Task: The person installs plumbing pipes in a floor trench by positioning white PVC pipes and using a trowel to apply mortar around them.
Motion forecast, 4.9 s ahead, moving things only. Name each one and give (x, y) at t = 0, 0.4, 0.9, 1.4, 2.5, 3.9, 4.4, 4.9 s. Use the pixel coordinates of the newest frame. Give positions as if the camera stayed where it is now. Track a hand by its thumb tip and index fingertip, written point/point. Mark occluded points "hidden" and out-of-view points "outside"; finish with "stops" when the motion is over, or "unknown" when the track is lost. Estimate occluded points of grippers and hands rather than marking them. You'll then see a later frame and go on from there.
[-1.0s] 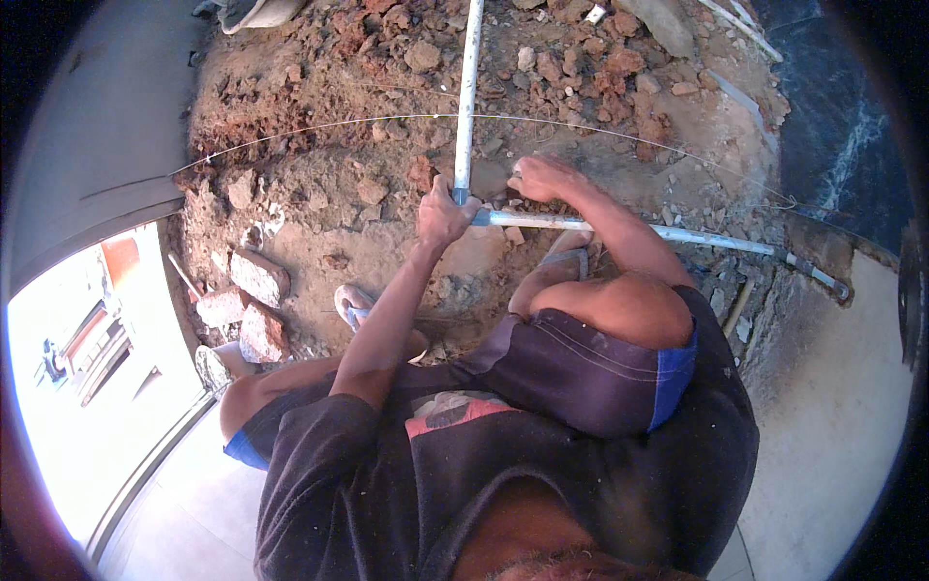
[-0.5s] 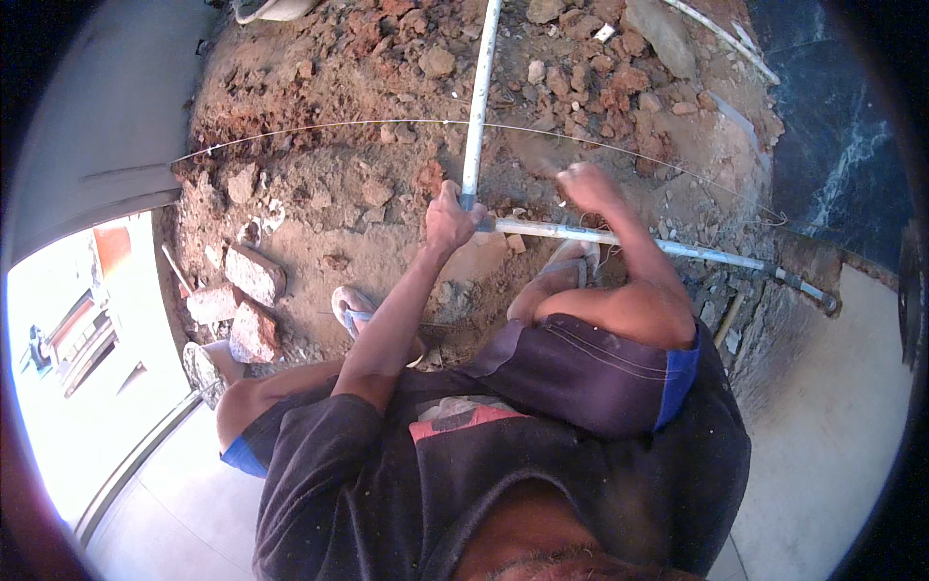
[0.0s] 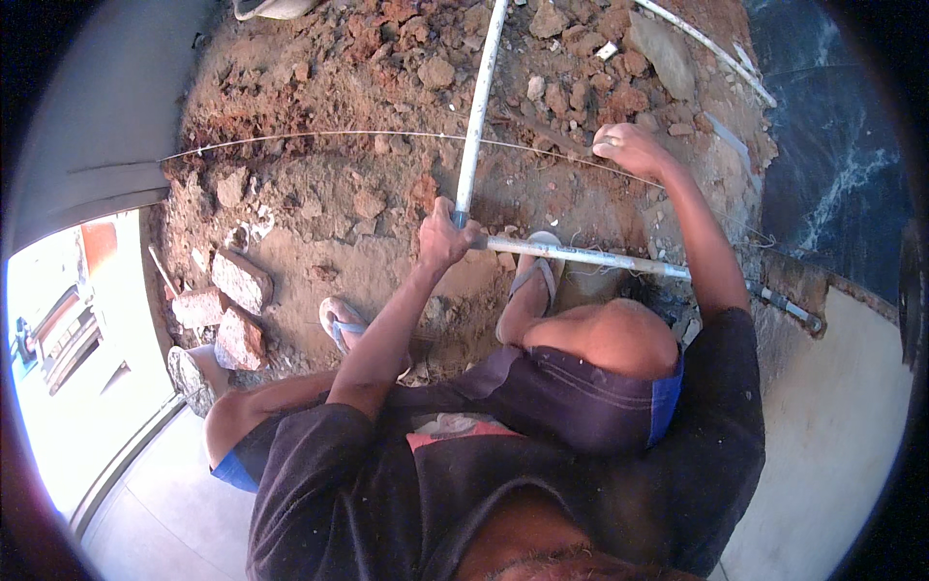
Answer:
metal trowel with wooden handle: (563, 142) (520, 156) (593, 94) (597, 66) (575, 137) (540, 152) (574, 232) (566, 233)
left hand: (473, 224)/(450, 211) (470, 223)/(450, 215) (470, 223)/(449, 213) (474, 220)/(455, 213) (478, 210)/(460, 202) (465, 209)/(450, 203) (425, 149)/(434, 151) (429, 128)/(436, 129)
right hand: (596, 152)/(598, 140) (550, 151)/(554, 149) (622, 108)/(629, 116) (616, 75)/(625, 76) (598, 162)/(607, 168) (536, 205)/(548, 198) (570, 283)/(583, 272) (555, 314)/(563, 303)

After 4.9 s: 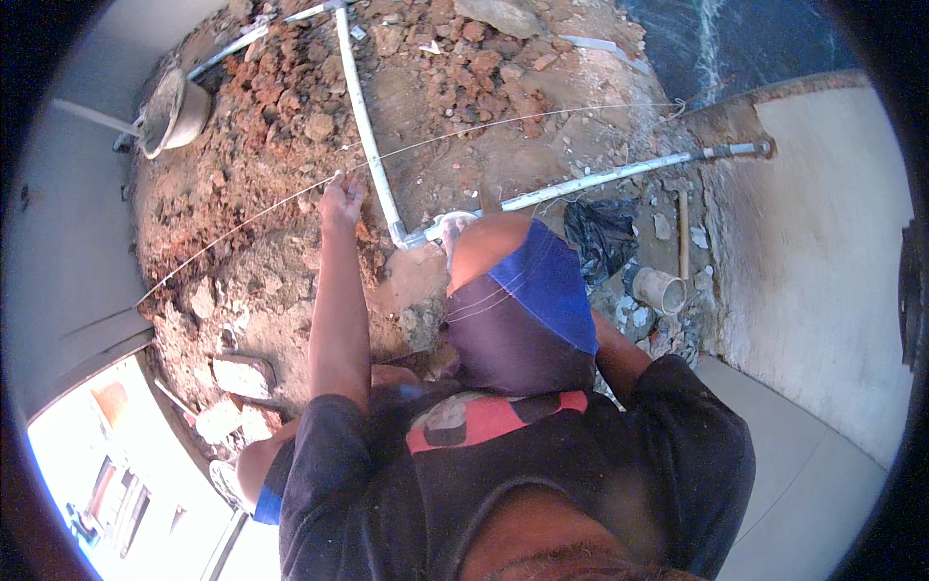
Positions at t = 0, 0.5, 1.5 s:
left hand: (338, 174)/(344, 172) (336, 176)/(341, 172) (189, 331)/(186, 333)
right hand: (517, 272)/(522, 260) (515, 259)/(519, 249) (516, 210)/(514, 203)

